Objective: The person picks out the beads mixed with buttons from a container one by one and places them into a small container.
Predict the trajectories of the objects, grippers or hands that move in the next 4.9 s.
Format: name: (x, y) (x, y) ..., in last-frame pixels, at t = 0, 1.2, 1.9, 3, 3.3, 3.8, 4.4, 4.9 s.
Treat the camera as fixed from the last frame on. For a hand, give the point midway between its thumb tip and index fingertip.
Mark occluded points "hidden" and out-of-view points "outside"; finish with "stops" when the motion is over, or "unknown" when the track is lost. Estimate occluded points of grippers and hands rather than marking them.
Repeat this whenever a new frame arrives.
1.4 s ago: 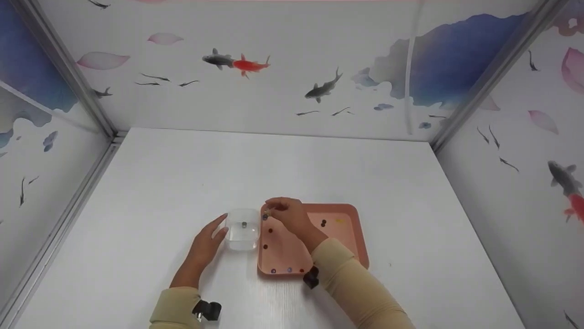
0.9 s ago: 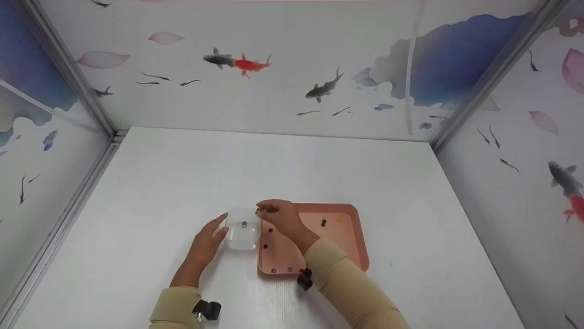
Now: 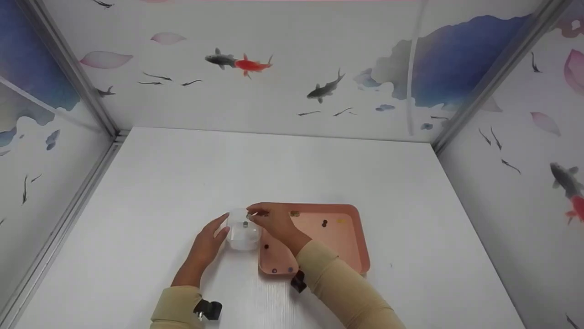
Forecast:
small glass bead: (248, 214) (243, 216) (245, 245) stops
right hand: (253, 214) (248, 215) (246, 213) (258, 206) (262, 204) (270, 202) (278, 201) (283, 200)

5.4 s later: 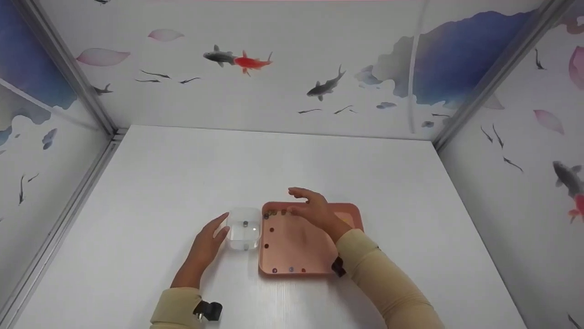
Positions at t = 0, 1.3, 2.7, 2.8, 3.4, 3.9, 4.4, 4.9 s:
right hand: (292, 199) (305, 203) (303, 210) (303, 210) (301, 214) stops

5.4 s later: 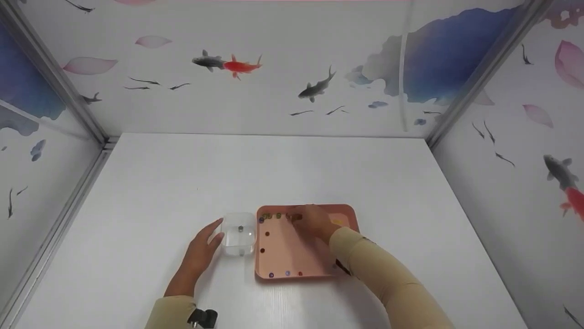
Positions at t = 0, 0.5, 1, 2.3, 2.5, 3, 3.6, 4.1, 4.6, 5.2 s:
small glass bead: (293, 217) (293, 217) (292, 215) (289, 208) (287, 206) (278, 206) (267, 210) (259, 213) (247, 219) (240, 223)
right hand: (296, 219) (296, 220) (296, 217) (293, 207) (291, 206) (282, 205) (272, 208) (264, 211) (252, 215) (247, 218)

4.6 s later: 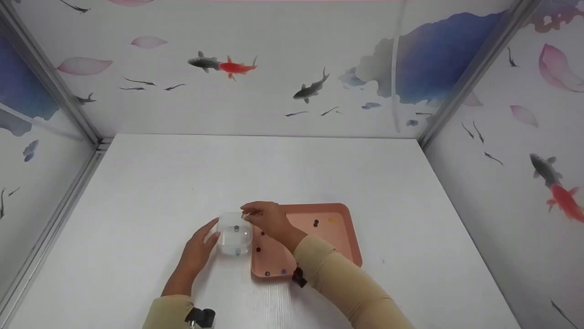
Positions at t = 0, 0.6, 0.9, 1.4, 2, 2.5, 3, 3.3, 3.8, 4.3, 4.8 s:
small glass bead: (244, 214) (237, 217) (234, 220) (244, 241) stops
right hand: (248, 214) (243, 217) (241, 219) (239, 221) (237, 217) (239, 216) (245, 213) (248, 211) (255, 208) (262, 206) (269, 205)

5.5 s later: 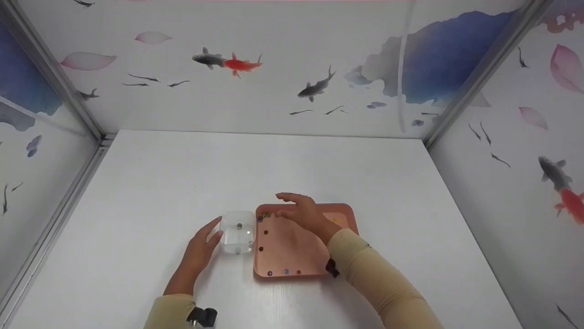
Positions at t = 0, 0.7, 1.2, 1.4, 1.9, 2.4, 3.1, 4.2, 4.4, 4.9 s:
right hand: (281, 205) (286, 208) (287, 210) (288, 210) stops

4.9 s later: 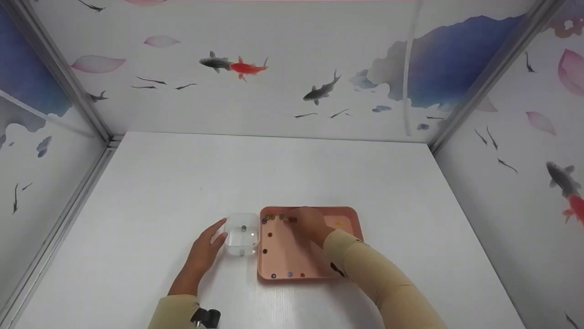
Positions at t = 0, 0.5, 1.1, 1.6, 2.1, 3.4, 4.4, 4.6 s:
dark glass bead: (288, 218) (288, 218) (293, 212) (293, 209) (294, 204) (278, 208) (267, 210) (265, 211)
right hand: (291, 217) (293, 217) (295, 212) (297, 209) (298, 205) (281, 208) (272, 211) (270, 211)

